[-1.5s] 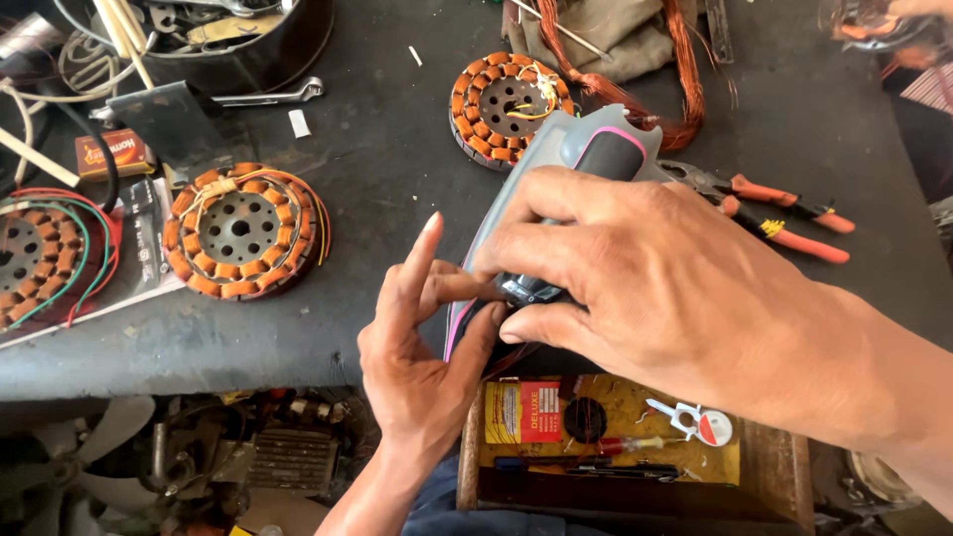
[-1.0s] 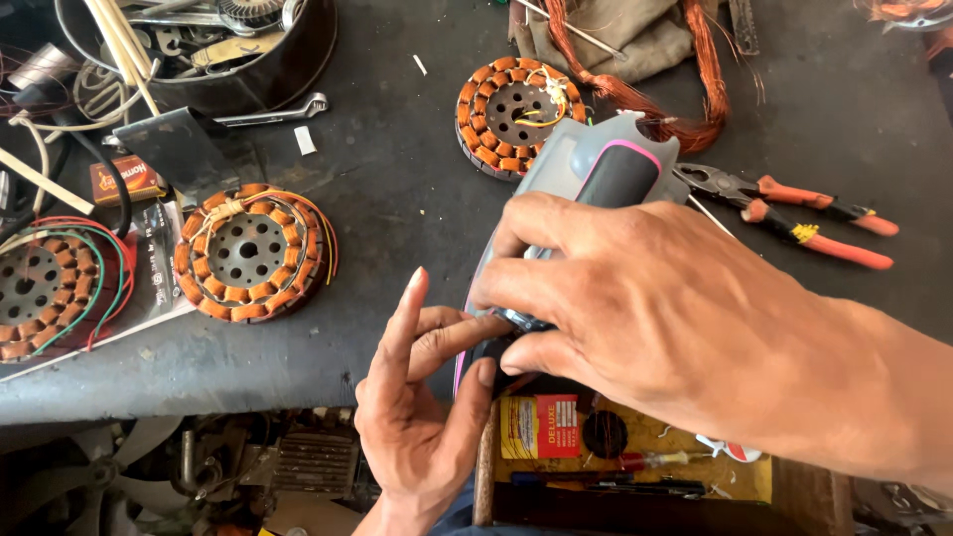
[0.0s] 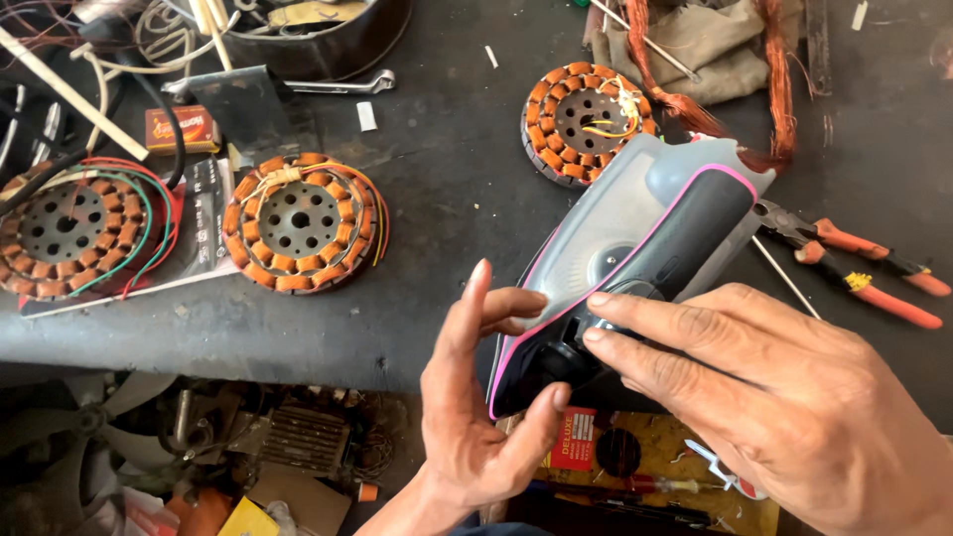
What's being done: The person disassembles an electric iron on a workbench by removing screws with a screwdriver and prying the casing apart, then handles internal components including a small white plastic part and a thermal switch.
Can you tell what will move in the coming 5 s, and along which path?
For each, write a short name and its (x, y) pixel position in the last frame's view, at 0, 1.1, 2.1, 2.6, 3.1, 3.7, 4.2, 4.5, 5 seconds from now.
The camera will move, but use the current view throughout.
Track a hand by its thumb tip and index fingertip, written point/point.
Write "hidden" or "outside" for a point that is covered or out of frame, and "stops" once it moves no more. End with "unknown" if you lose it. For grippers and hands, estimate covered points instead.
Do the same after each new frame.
grey and pink electric iron: (625, 253) (604, 281) (638, 343) (627, 358) (622, 348) (626, 372) (642, 362) (646, 355) (625, 243)
left hand: (554, 385)/(468, 275) (574, 381)/(510, 236) (599, 398)/(541, 227) (594, 387)/(526, 221) (596, 394)/(525, 223) (598, 391)/(526, 218) (587, 422)/(505, 274) (577, 376)/(466, 279) (531, 303)/(472, 191)
right hand: (669, 412)/(603, 331) (636, 395)/(581, 333) (608, 410)/(575, 358) (618, 450)/(572, 392) (622, 424)/(606, 420) (577, 378)/(589, 344) (621, 378)/(563, 326) (658, 394)/(597, 324) (692, 237)/(748, 135)

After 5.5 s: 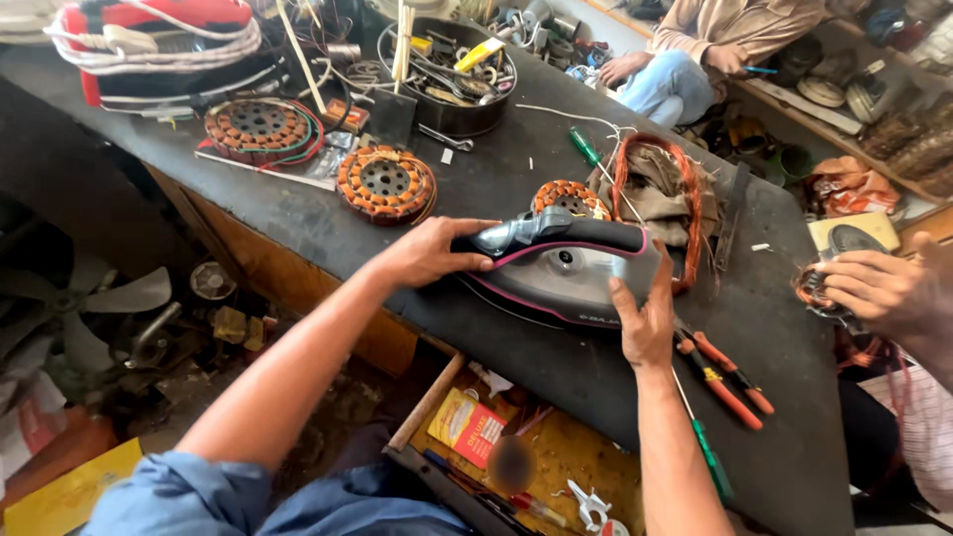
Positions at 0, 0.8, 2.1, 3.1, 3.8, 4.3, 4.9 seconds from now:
grey and pink electric iron: (563, 270) (562, 269) (565, 275) (563, 263) (566, 268) (561, 273) (653, 208)
left hand: (493, 264)/(501, 217) (499, 270)/(527, 220) (514, 269)/(520, 213) (481, 273)/(501, 208) (479, 264)/(505, 200) (479, 272)/(487, 211) (442, 208)/(439, 179)
right hand: (613, 280)/(651, 237) (616, 280)/(657, 239) (615, 288)/(653, 242) (606, 300)/(651, 242) (613, 299)/(648, 248) (615, 272)/(634, 225) (733, 214)/(730, 215)

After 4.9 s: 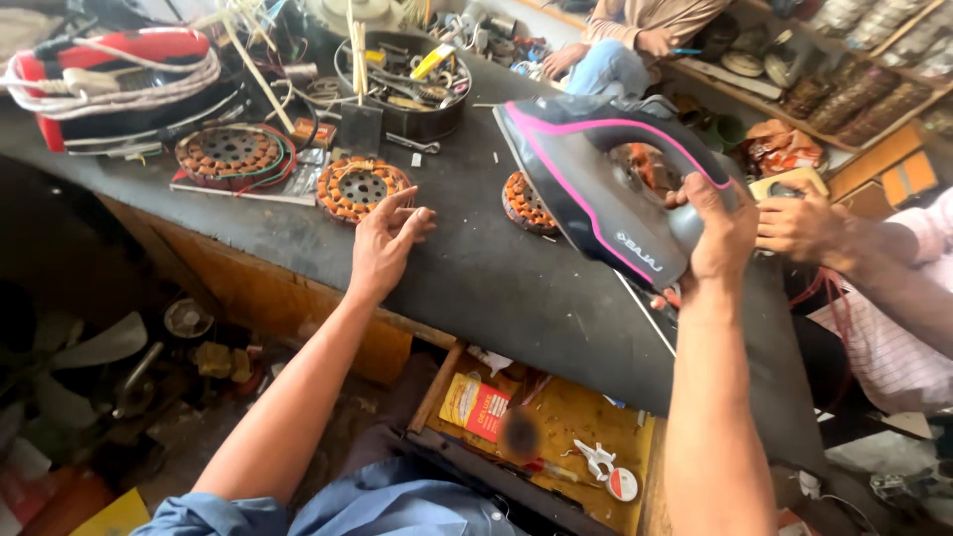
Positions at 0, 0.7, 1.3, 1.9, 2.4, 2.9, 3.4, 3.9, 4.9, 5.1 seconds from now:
grey and pink electric iron: (618, 186) (660, 175) (836, 258) (595, 233) (534, 263) (503, 233) (514, 244) (516, 254) (507, 240) (502, 238)
left hand: (422, 211)/(415, 185) (416, 216)/(417, 198) (416, 220)/(420, 200) (406, 212)/(414, 196) (416, 218)/(419, 197) (528, 318)/(502, 229) (515, 323)/(502, 230) (514, 325)/(494, 232) stops
right hand: (688, 181)/(686, 183) (735, 200)/(706, 200) (914, 290)/(923, 276) (647, 280)/(658, 257) (572, 270)/(591, 236) (525, 235)/(555, 198) (715, 348)/(727, 320) (537, 452)/(543, 424) (516, 460)/(520, 408) (525, 452)/(518, 413)

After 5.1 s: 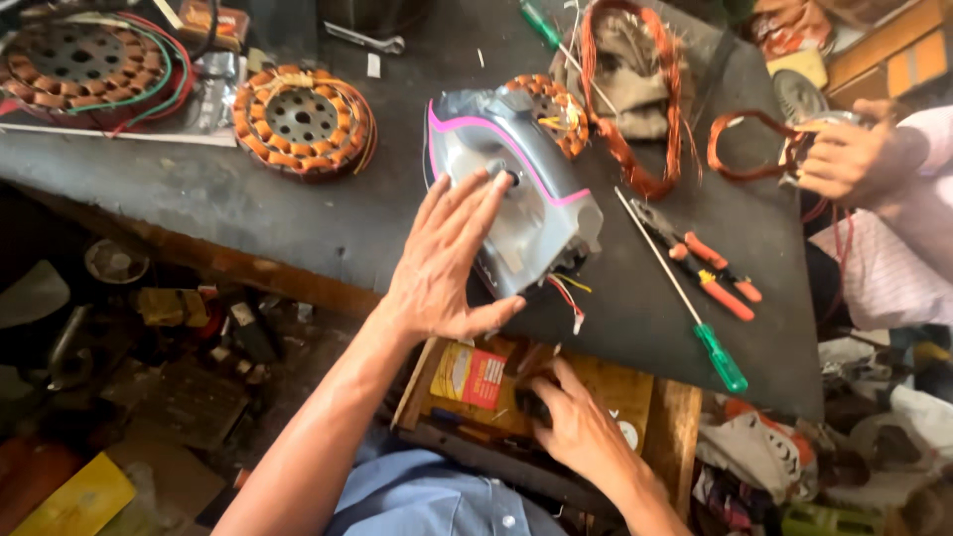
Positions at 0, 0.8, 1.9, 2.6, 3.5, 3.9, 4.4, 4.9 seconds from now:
grey and pink electric iron: (511, 191) (517, 200) (507, 194) (512, 174) (527, 157) (526, 160) (536, 159) (551, 134)
round black temperature dial: (533, 402) (609, 407) (700, 357) hidden (566, 158) (563, 155) (558, 149) (569, 116)
left hand: (524, 301)/(498, 179) (502, 275)/(468, 175) (493, 273)/(468, 170) (494, 254)/(471, 157) (552, 222)/(440, 157) (575, 249)/(468, 154) (579, 278)/(536, 181) (594, 216)/(537, 130)
right hand: (529, 420)/(520, 379) (602, 432)/(632, 365) (725, 389)/(716, 320) (602, 180)/(582, 124) (577, 178)/(578, 131) (576, 170)/(577, 127) (567, 161)/(567, 122) (584, 120)/(581, 98)

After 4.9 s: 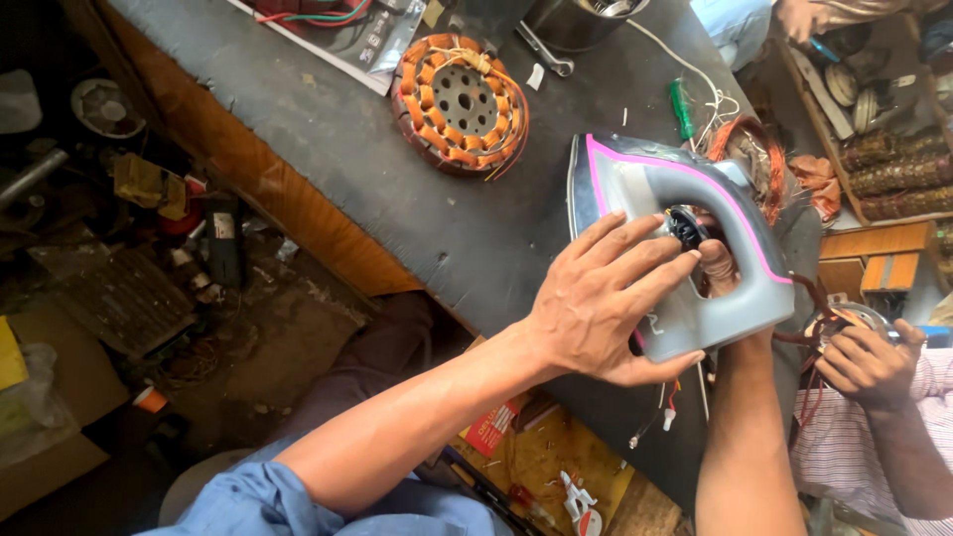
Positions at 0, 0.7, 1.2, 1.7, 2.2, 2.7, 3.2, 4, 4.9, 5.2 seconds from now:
grey and pink electric iron: (677, 246) (690, 247) (691, 247) (686, 254) (675, 267) (676, 270) (676, 270) (679, 272) (637, 286) (633, 289)
round black temperature dial: (685, 229) (698, 234) (696, 237) (687, 240) (669, 252) (665, 255) (663, 259) (667, 264) (622, 262) (622, 269)
left hand: (696, 354)/(695, 249) (713, 350)/(708, 263) (712, 354)/(710, 270) (710, 353)/(711, 273) (703, 359)/(710, 274) (706, 361)/(716, 274) (704, 363)/(720, 272) (699, 369)/(722, 268) (600, 382)/(661, 282) (590, 381)/(655, 279)
right hand: (705, 246)/(703, 220) (725, 251)/(701, 222) (731, 257)/(695, 234) (719, 261)/(703, 236) (692, 273)/(676, 239) (686, 276)/(676, 244) (682, 280)/(674, 244) (684, 282)/(671, 249) (642, 303)/(638, 278) (644, 305)/(642, 279)

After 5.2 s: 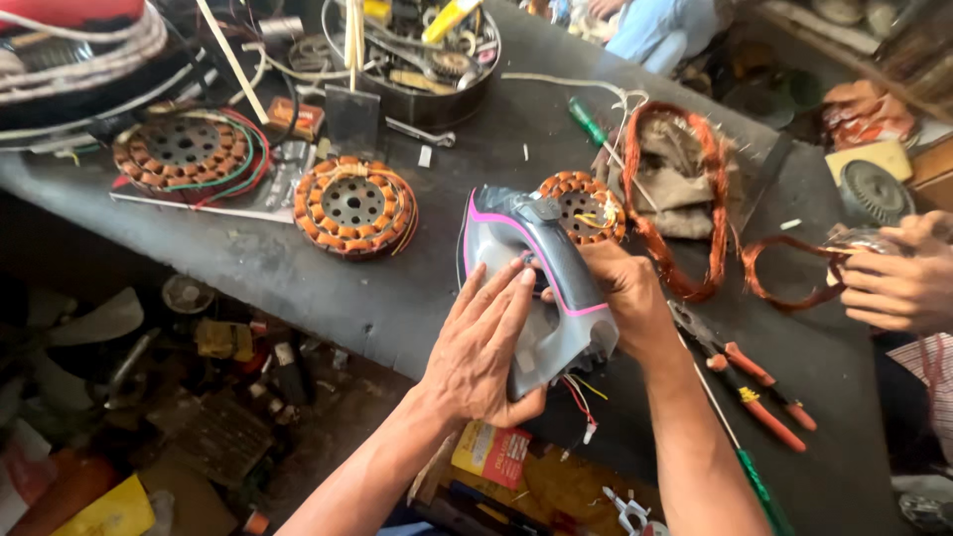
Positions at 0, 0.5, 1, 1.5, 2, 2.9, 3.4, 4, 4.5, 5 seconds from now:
left hand: (535, 379)/(527, 273) (532, 379)/(525, 268) (536, 382)/(527, 272) (535, 379)/(516, 273) (539, 381)/(513, 267) (528, 373)/(488, 269) (521, 373)/(490, 269) (537, 371)/(483, 273) (531, 369)/(483, 283) (530, 372)/(483, 284)
right hand: (563, 294)/(551, 272) (557, 248)/(544, 211) (560, 251)/(541, 231) (541, 286)/(559, 181) (535, 294)/(562, 182) (521, 297)/(548, 172) (537, 296)/(568, 190) (592, 403)/(585, 398) (544, 397)/(566, 381) (545, 391)/(559, 378)

